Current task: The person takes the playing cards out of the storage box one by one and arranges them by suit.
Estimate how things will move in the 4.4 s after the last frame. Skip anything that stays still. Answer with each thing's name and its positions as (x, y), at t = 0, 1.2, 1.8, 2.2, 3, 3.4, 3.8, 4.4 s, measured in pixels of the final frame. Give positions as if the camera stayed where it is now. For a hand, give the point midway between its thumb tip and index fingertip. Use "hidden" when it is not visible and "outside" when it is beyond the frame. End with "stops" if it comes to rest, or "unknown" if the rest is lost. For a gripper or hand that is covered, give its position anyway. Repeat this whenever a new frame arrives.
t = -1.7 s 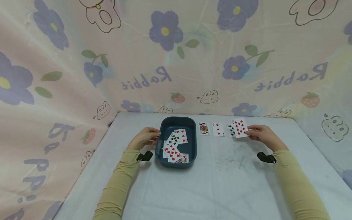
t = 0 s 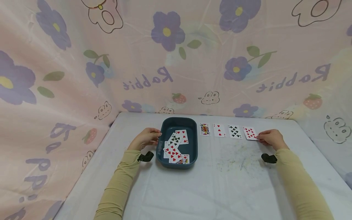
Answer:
nine of hearts card: (173, 153) (173, 153) (173, 153) (173, 153) (174, 157) (175, 153) (176, 136) (182, 130)
right hand: (261, 137) (191, 118) (176, 131) (177, 135) (176, 148) (176, 146) (179, 132) (187, 124)

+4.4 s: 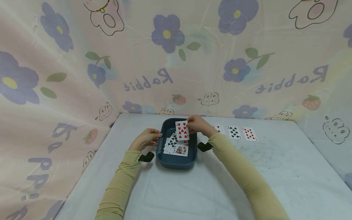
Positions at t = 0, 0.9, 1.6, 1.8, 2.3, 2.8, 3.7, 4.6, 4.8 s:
nine of hearts card: (182, 130) (212, 134) (222, 147) stops
ten of clubs card: (173, 142) (173, 142) (173, 142) (173, 142) (173, 142) (173, 142) (173, 142) (172, 156) (173, 156)
right hand: (187, 125) (220, 130) (230, 145) (230, 145) (230, 145) (225, 133) (177, 131) (173, 142) (173, 144)

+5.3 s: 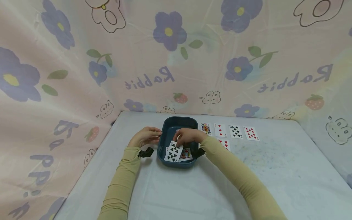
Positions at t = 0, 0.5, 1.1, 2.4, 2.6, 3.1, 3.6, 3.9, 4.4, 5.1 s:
ten of clubs card: (174, 152) (178, 138) (181, 133) (233, 137) (240, 141) (242, 146) (241, 148) stops
right hand: (176, 145) (184, 131) (189, 129) (241, 144) (249, 147) (251, 151) (250, 152) (251, 153) (246, 144) (198, 125)

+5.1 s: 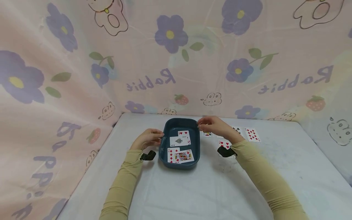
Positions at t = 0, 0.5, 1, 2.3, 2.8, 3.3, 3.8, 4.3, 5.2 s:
ace of spades card: (179, 141) (179, 141) (179, 141) (176, 156) (176, 155) (175, 150) (176, 141) (180, 135) (211, 135)
right hand: (200, 126) (184, 130) (179, 134) (174, 148) (175, 148) (177, 144) (181, 138) (185, 132) (219, 135)

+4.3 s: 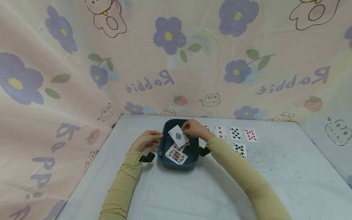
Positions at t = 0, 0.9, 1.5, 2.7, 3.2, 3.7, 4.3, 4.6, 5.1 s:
ace of spades card: (178, 136) (210, 135) (209, 146) (207, 148) stops
ten of diamonds card: (179, 148) (179, 148) (179, 148) (179, 148) (179, 148) (179, 148) (175, 147) (173, 152) (173, 148)
right hand: (184, 133) (217, 135) (216, 146) (217, 145) (199, 130) (177, 134) (175, 140) (172, 146) (174, 152)

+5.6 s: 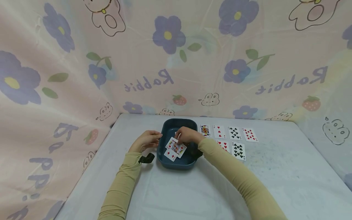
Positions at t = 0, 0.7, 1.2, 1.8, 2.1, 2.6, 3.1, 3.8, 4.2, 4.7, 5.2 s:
queen of diamonds card: (177, 147) (182, 134) (202, 130) (224, 133) (238, 136) (256, 145) (257, 151) stops
right hand: (177, 144) (186, 131) (207, 126) (231, 132) (245, 135) (263, 146) (266, 152) (267, 150) (239, 131) (196, 123) (177, 133)

